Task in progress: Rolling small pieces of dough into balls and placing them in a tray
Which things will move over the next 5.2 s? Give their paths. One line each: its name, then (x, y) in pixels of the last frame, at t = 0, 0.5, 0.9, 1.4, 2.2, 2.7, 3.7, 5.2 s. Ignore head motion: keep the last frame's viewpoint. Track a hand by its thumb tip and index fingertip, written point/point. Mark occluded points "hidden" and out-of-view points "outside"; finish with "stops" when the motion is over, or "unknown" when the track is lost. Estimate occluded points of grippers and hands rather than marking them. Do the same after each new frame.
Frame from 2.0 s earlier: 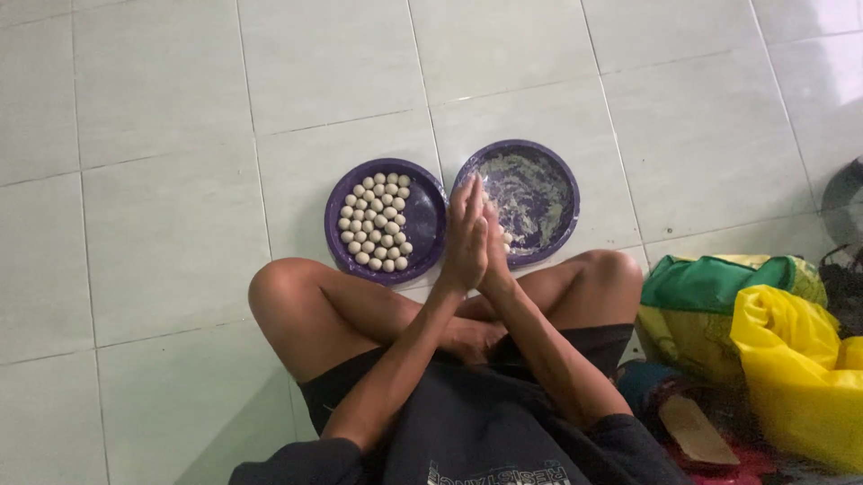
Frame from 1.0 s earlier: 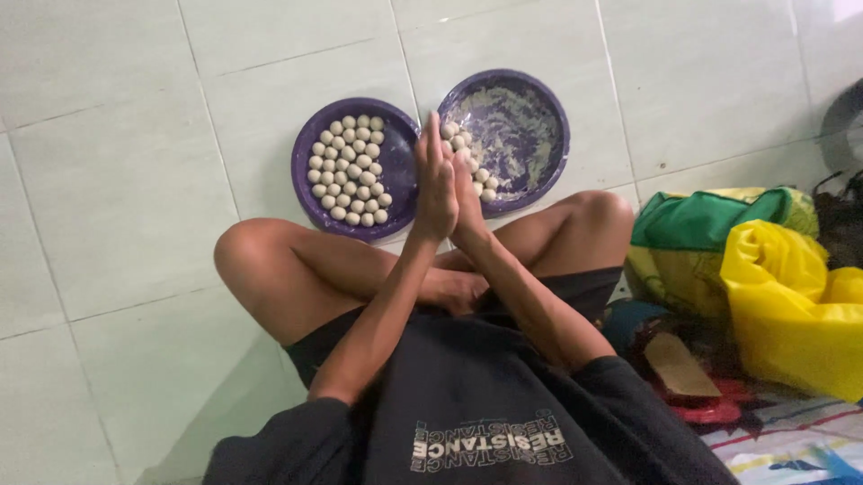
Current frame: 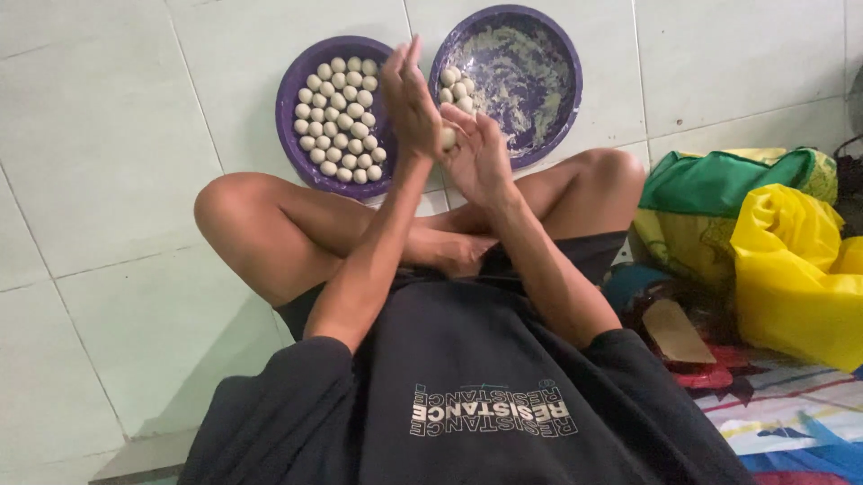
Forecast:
small dough ball: (448, 137) (480, 118) (469, 124) hidden hidden hidden hidden hidden
left hand: (413, 77)/(414, 42) (442, 108)/(449, 94) (451, 121)/(461, 111) (362, 118)/(368, 109) (347, 111)/(352, 114) (382, 99)/(394, 81) (439, 115)/(430, 81) (444, 113)/(443, 75)
right hand: (476, 114)/(445, 109) (476, 115)/(482, 109) (467, 130)/(474, 113) (392, 149)/(384, 134) (378, 139)/(379, 130) (391, 129)/(385, 116) (451, 111)/(428, 101) (456, 130)/(440, 124)

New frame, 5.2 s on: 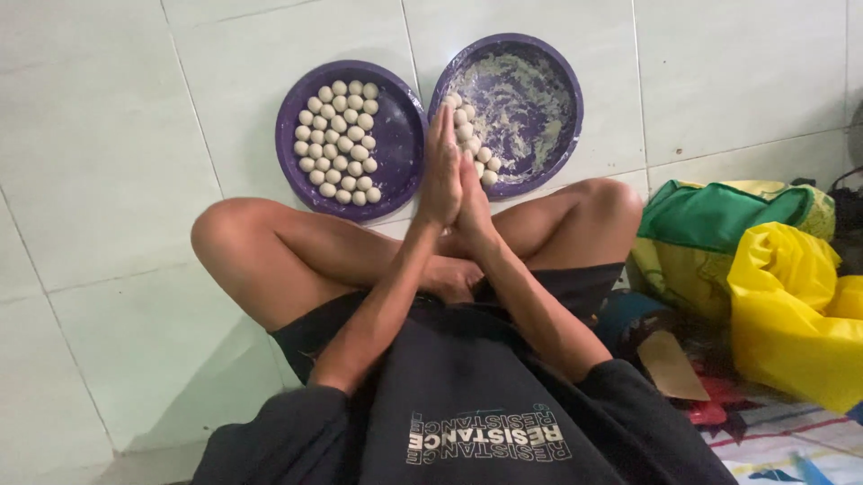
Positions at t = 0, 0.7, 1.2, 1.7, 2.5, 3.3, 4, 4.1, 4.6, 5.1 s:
small dough ball: hidden hidden hidden hidden hidden (507, 161) (476, 158) hidden hidden hidden
left hand: (451, 147)/(450, 108) (467, 148)/(466, 106) (479, 137)/(480, 97) (472, 145)/(471, 107) (454, 148)/(449, 109) (448, 152)/(455, 140) (420, 154)/(427, 137) (386, 151)/(393, 133) (339, 152)/(345, 132) (344, 151)/(344, 137)
right hand: (461, 159)/(445, 150) (475, 156)/(462, 146) (494, 146)/(491, 116) (486, 150)/(482, 125) (464, 157)/(455, 138) (505, 163)/(507, 148) (467, 162)/(463, 146) (430, 173)/(425, 166) (375, 194)/(378, 195) (372, 196)/(372, 185)

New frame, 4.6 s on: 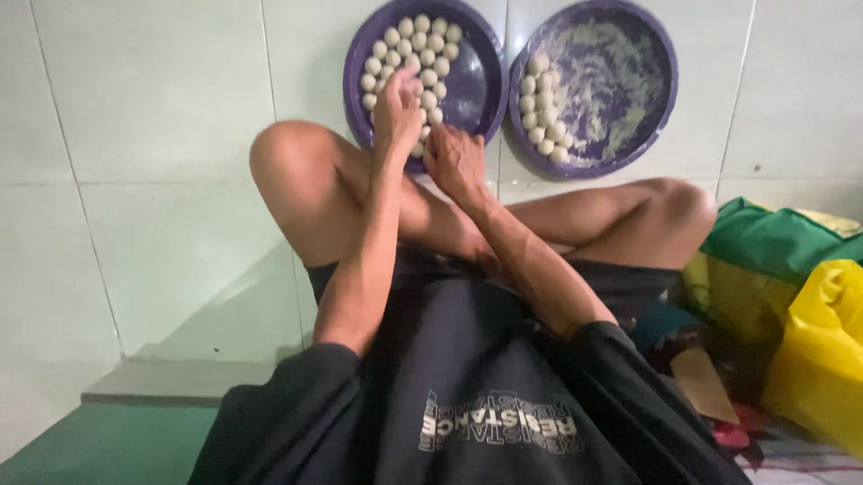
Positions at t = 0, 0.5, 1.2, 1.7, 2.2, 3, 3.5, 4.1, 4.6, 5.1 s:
small dough ball: hidden hidden hidden hidden hidden hidden hidden (530, 143) (572, 102) (554, 80)
left hand: (406, 85)/(416, 64) (410, 85)/(412, 71) (488, 75)/(503, 50) (523, 76)/(533, 47) (529, 90)/(544, 57) (530, 96)/(532, 48) (528, 106)/(529, 57) (501, 60)/(495, 28) (511, 89)/(525, 66) (514, 84)/(531, 49)
right hand: (434, 139)/(437, 140) (428, 142)/(430, 130) (520, 96)/(514, 87) (530, 84)/(505, 66) (560, 84)/(530, 55) (522, 91)/(492, 65) (543, 99)/(517, 73) (528, 127)/(518, 111) (557, 105)/(569, 91) (538, 75)/(542, 62)

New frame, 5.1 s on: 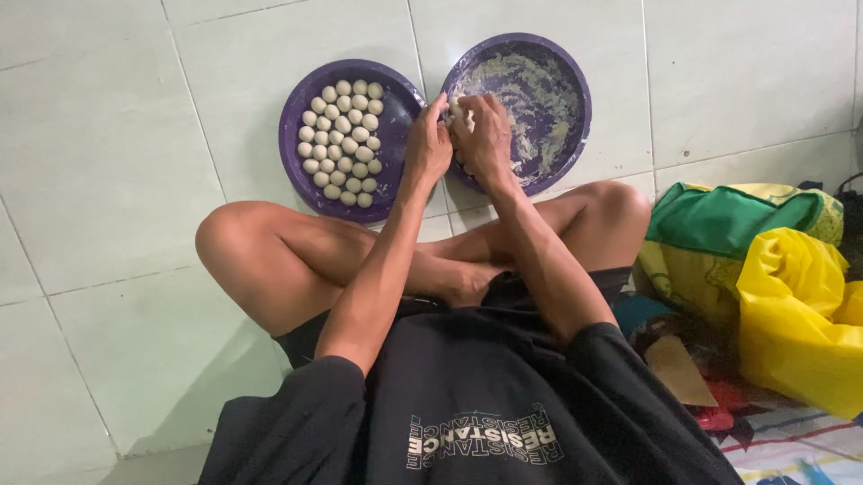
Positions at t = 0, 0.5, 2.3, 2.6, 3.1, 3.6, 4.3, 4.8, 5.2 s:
left hand: (439, 124)/(447, 91) (416, 122)/(420, 96) (415, 131)/(408, 91) (424, 137)/(416, 92) (415, 147)/(412, 102) (416, 137)/(411, 90) (431, 143)/(421, 96) (439, 146)/(432, 97) (438, 135)/(427, 96)
right hand: (458, 113)/(460, 101) (444, 120)/(441, 102) (424, 142)/(393, 140) (429, 144)/(396, 135) (430, 126)/(396, 117) (436, 133)/(403, 124) (445, 125)/(410, 117) (447, 129)/(412, 122) (457, 132)/(424, 123)

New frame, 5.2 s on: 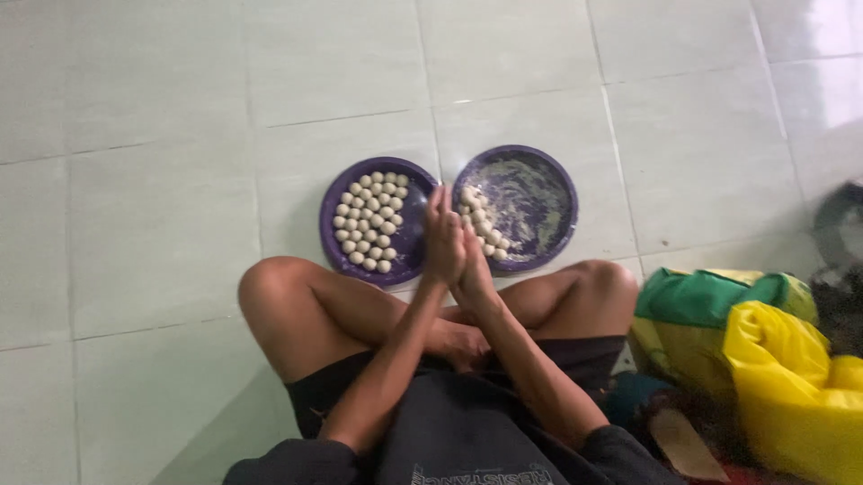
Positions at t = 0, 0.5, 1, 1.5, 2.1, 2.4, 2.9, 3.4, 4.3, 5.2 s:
left hand: (457, 218)/(450, 189) (468, 222)/(452, 195) (451, 225)/(452, 200) (454, 227)/(454, 199) (365, 233)/(364, 209) (371, 231)/(372, 210) (431, 217)/(437, 203) (464, 220)/(456, 185) (461, 238)/(451, 198) (447, 219)/(436, 191)
right hand: (473, 218)/(446, 210) (485, 237)/(461, 230) (480, 229)/(487, 221) (479, 223)/(483, 207) (407, 239)/(403, 212) (407, 238)/(406, 231) (453, 230)/(445, 223) (459, 204)/(441, 191) (470, 221)/(451, 201) (464, 249)/(442, 241)

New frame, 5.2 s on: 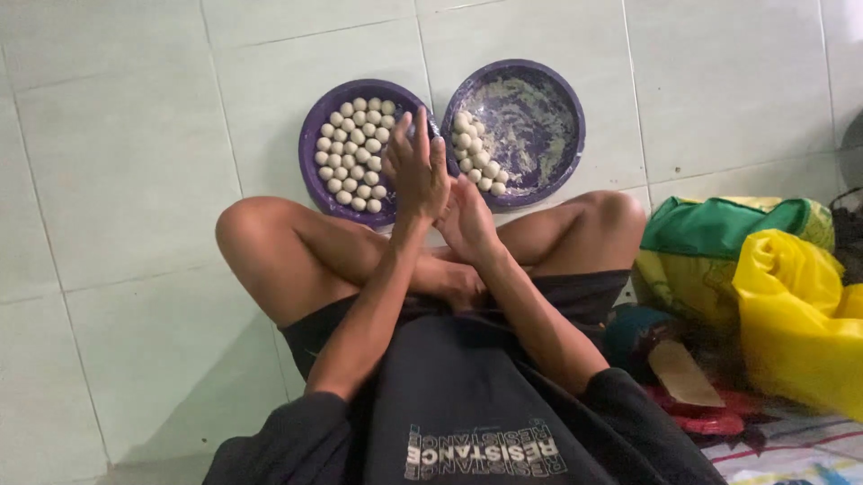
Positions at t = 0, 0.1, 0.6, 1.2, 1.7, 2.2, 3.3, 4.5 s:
small dough ball: hidden (448, 198) (470, 151) hidden hidden hidden hidden hidden
small dough ball: (378, 191) (378, 191) (378, 191) (380, 187) (383, 184) hidden hidden (488, 167)
left hand: (436, 139)/(422, 107) (434, 144)/(423, 119) (453, 159)/(454, 136) (359, 158)/(364, 137) (353, 159)/(358, 140) (436, 129)/(446, 110) (449, 149)/(447, 107) (451, 174)/(459, 166)
right hand: (458, 174)/(432, 166) (456, 191)/(442, 177) (469, 160)/(473, 142) (395, 197)/(384, 181) (386, 186)/(388, 184) (459, 129)/(452, 119) (473, 138)/(447, 122) (485, 174)/(489, 163)

